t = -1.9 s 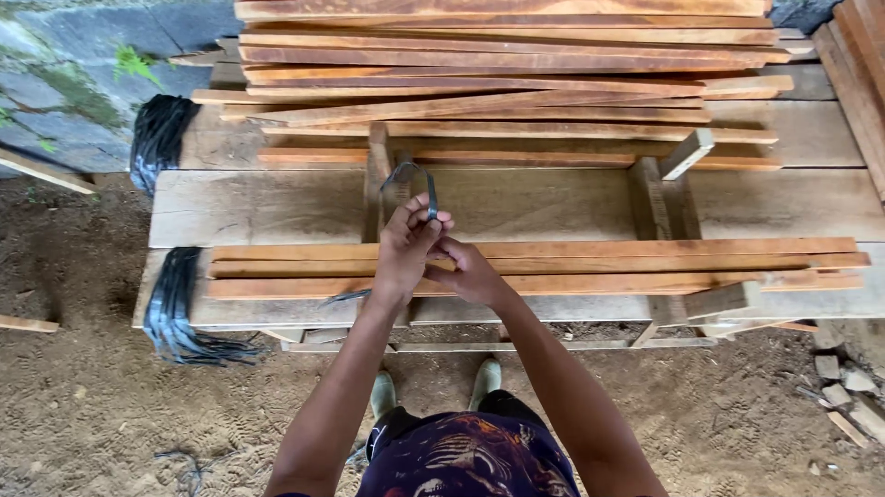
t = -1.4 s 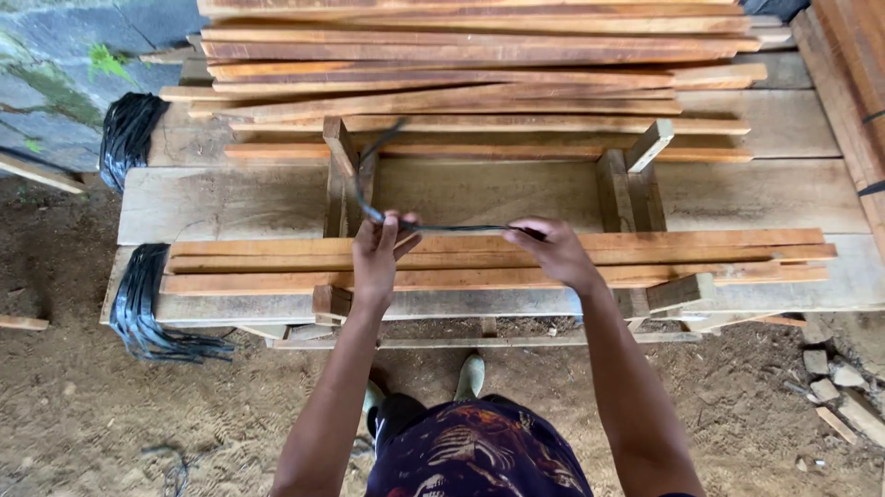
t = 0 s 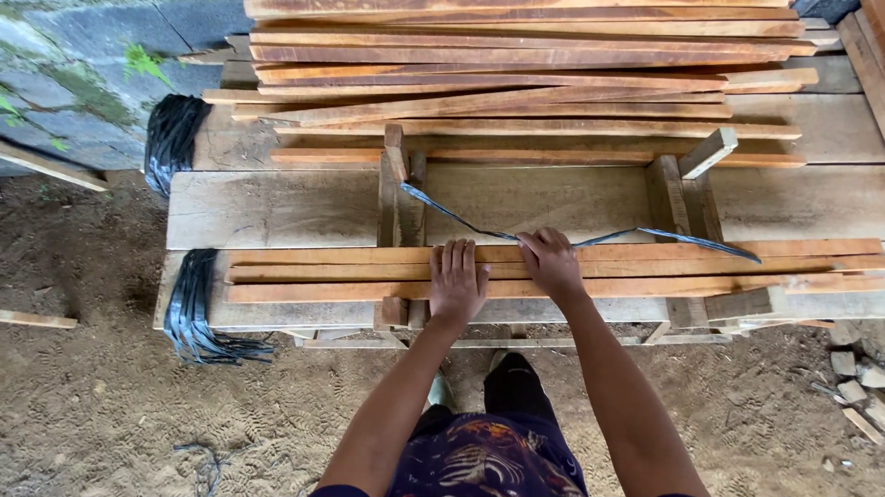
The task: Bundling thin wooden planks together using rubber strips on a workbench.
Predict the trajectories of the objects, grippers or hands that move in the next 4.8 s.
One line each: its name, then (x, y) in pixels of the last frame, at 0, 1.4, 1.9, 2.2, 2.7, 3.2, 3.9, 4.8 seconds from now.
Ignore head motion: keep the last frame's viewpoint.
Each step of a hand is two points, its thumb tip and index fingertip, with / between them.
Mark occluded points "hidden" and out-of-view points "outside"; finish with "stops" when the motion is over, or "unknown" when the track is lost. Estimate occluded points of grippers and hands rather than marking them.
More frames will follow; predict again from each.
black rubber strip: (560, 244) (453, 249) (467, 250) (467, 307) (463, 298) (474, 270) (461, 244) (456, 236)
left hand: (487, 266)/(472, 242) (487, 309)/(474, 309) (457, 326)/(462, 320) (468, 328)/(477, 325) (453, 332)/(471, 315) (464, 315)/(469, 300) (463, 266)/(461, 271) (456, 236)/(454, 237)
right hand: (523, 242)/(520, 239) (488, 251)/(497, 256) (472, 246)/(469, 237) (473, 239)/(470, 226) (454, 278)/(452, 269) (474, 249)/(461, 255) (464, 225)/(452, 232) (457, 234)/(446, 243)

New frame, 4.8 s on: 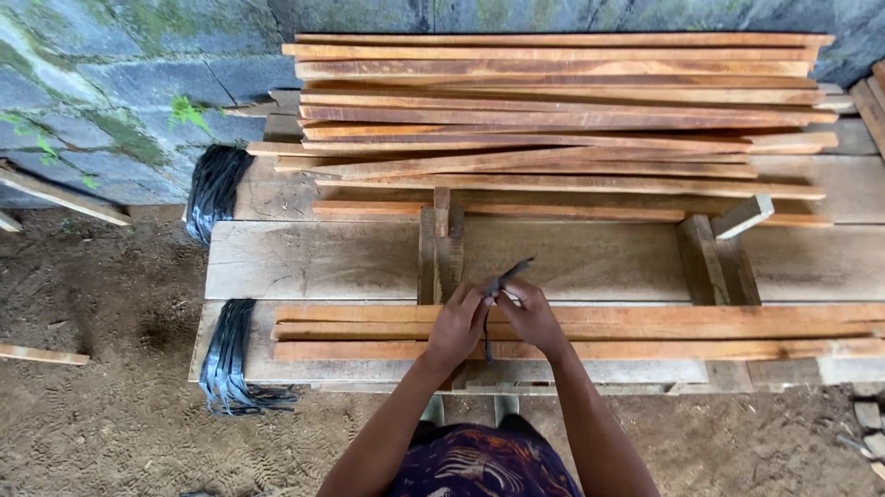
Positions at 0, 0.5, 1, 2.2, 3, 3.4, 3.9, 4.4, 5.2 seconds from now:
left hand: (494, 294)/(492, 294) (483, 303)/(489, 293) (484, 300)/(486, 295) (483, 304)/(485, 295) (483, 303)/(484, 296) (482, 303)/(484, 294) (479, 298)/(478, 286) (482, 301)/(478, 303) (481, 304)/(493, 313)
right hand: (492, 290)/(482, 298) (499, 290)/(495, 305) (502, 284)/(498, 308) (497, 299)/(488, 308) (497, 301)/(497, 313) (496, 299)/(488, 305) (496, 300)/(485, 290) (483, 299)/(474, 291) (493, 306)/(487, 291)

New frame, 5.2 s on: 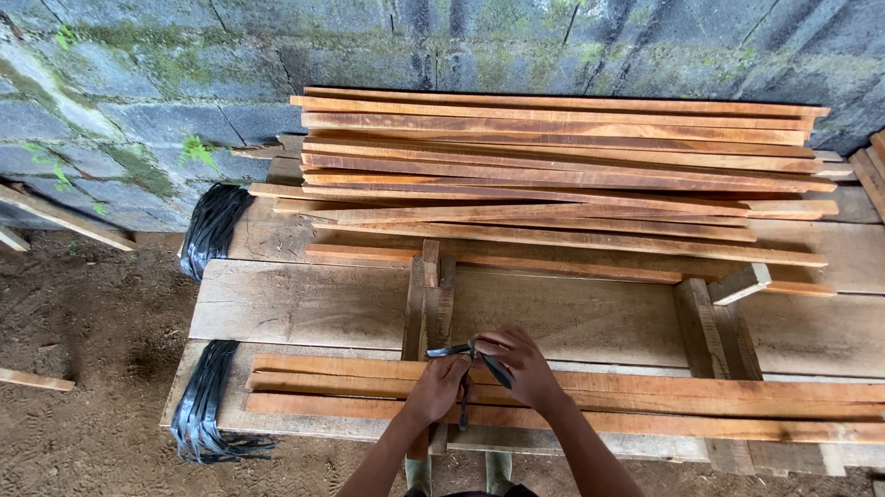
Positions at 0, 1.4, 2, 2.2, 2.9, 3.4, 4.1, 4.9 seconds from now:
black rubber strip: (467, 362) (484, 375) (473, 371) (474, 368) (466, 365) (467, 362) (471, 374) (473, 377)
left hand: (467, 360)/(479, 370) (456, 339)/(465, 340) (458, 342)/(468, 348) (448, 343)/(459, 349) (444, 338)/(456, 345) (452, 346)/(465, 353) (473, 386)/(458, 354) (461, 368)/(459, 362)
right hand: (479, 363)/(473, 347) (492, 306)/(479, 306) (473, 301)/(465, 309) (474, 305)/(465, 314) (488, 301)/(476, 313) (478, 313)/(478, 329) (475, 323)/(470, 337) (470, 338)/(473, 356)

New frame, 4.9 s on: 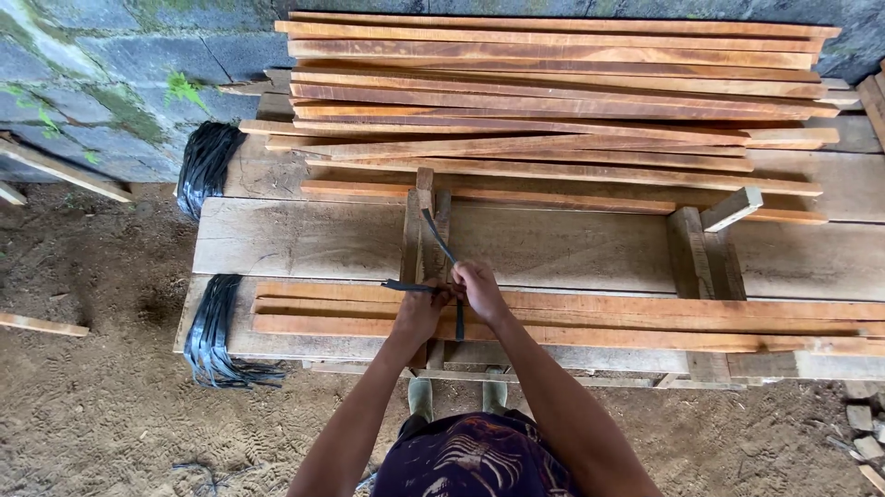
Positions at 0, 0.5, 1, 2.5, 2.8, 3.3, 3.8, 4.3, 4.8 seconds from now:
left hand: (448, 293)/(447, 289) (449, 306)/(445, 303) (453, 275)/(454, 300) (443, 264)/(439, 286) (445, 266)/(442, 288) (446, 276)/(436, 294) (448, 270)/(436, 288) (442, 268)/(441, 292) (444, 285)/(453, 305)
right hand: (455, 264)/(459, 280) (461, 246)/(457, 255) (468, 242)/(471, 248) (463, 245)/(476, 257) (478, 254)/(490, 273) (461, 229)/(479, 245) (455, 247)/(455, 260) (456, 232)/(460, 248) (460, 240)/(454, 255)

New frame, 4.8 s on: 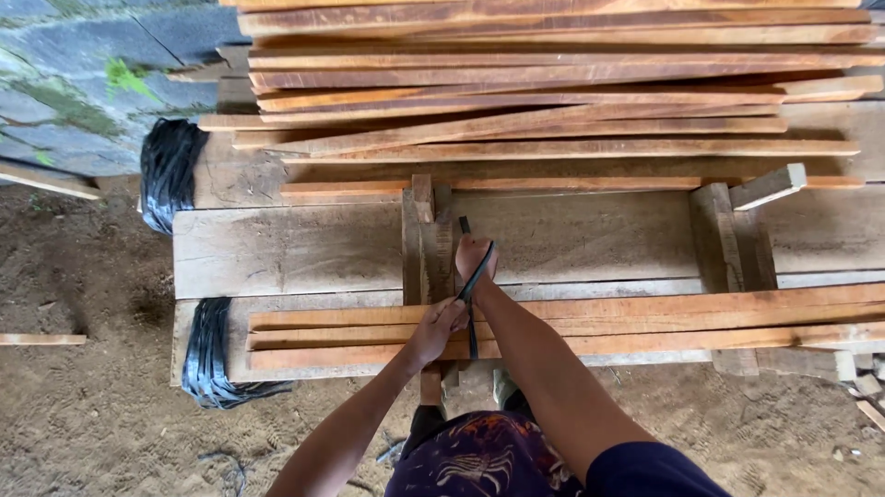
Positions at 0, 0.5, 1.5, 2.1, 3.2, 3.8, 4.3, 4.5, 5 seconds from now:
black rubber strip: (470, 306) (475, 309) (475, 305) (469, 305) (474, 320) (473, 316) (480, 322) (481, 318) (481, 335)
left hand: (460, 298)/(472, 320) (465, 298)/(463, 323) (466, 295)/(466, 321) (461, 290)/(456, 316) (468, 281)/(475, 301) (462, 306)/(469, 300) (487, 306)/(480, 321) (485, 312)/(479, 312) (489, 320)/(470, 318)
right hand: (472, 237)/(467, 256) (472, 239)/(467, 258) (473, 240)/(469, 255) (483, 242)/(483, 252) (481, 347)/(479, 314) (482, 347)/(476, 317) (512, 333)/(491, 324) (518, 329)/(497, 319) (476, 289)/(470, 271)

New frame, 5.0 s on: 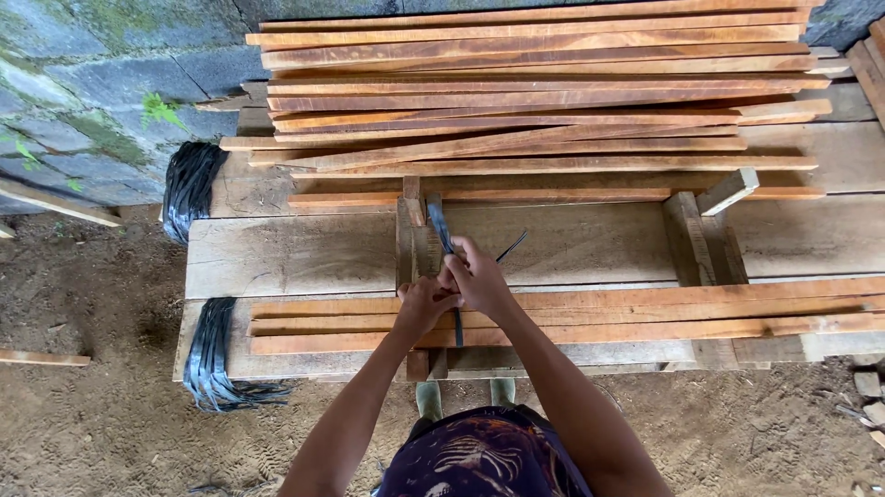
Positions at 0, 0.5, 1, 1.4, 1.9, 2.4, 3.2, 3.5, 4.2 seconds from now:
left hand: (466, 297)/(450, 298) (462, 295)/(456, 296) (465, 296)/(454, 297) (458, 308)/(451, 297) (455, 302)/(431, 295) (448, 293)/(430, 289) (456, 298)/(451, 291) (463, 295)/(455, 296) (456, 310)/(444, 322)
right hand: (447, 255)/(444, 244) (465, 299)/(461, 287) (466, 299)/(458, 287) (463, 305)/(458, 291) (463, 302)/(461, 297) (455, 298)/(477, 305) (457, 283)/(460, 294) (463, 292)/(464, 302) (456, 262)/(460, 263)

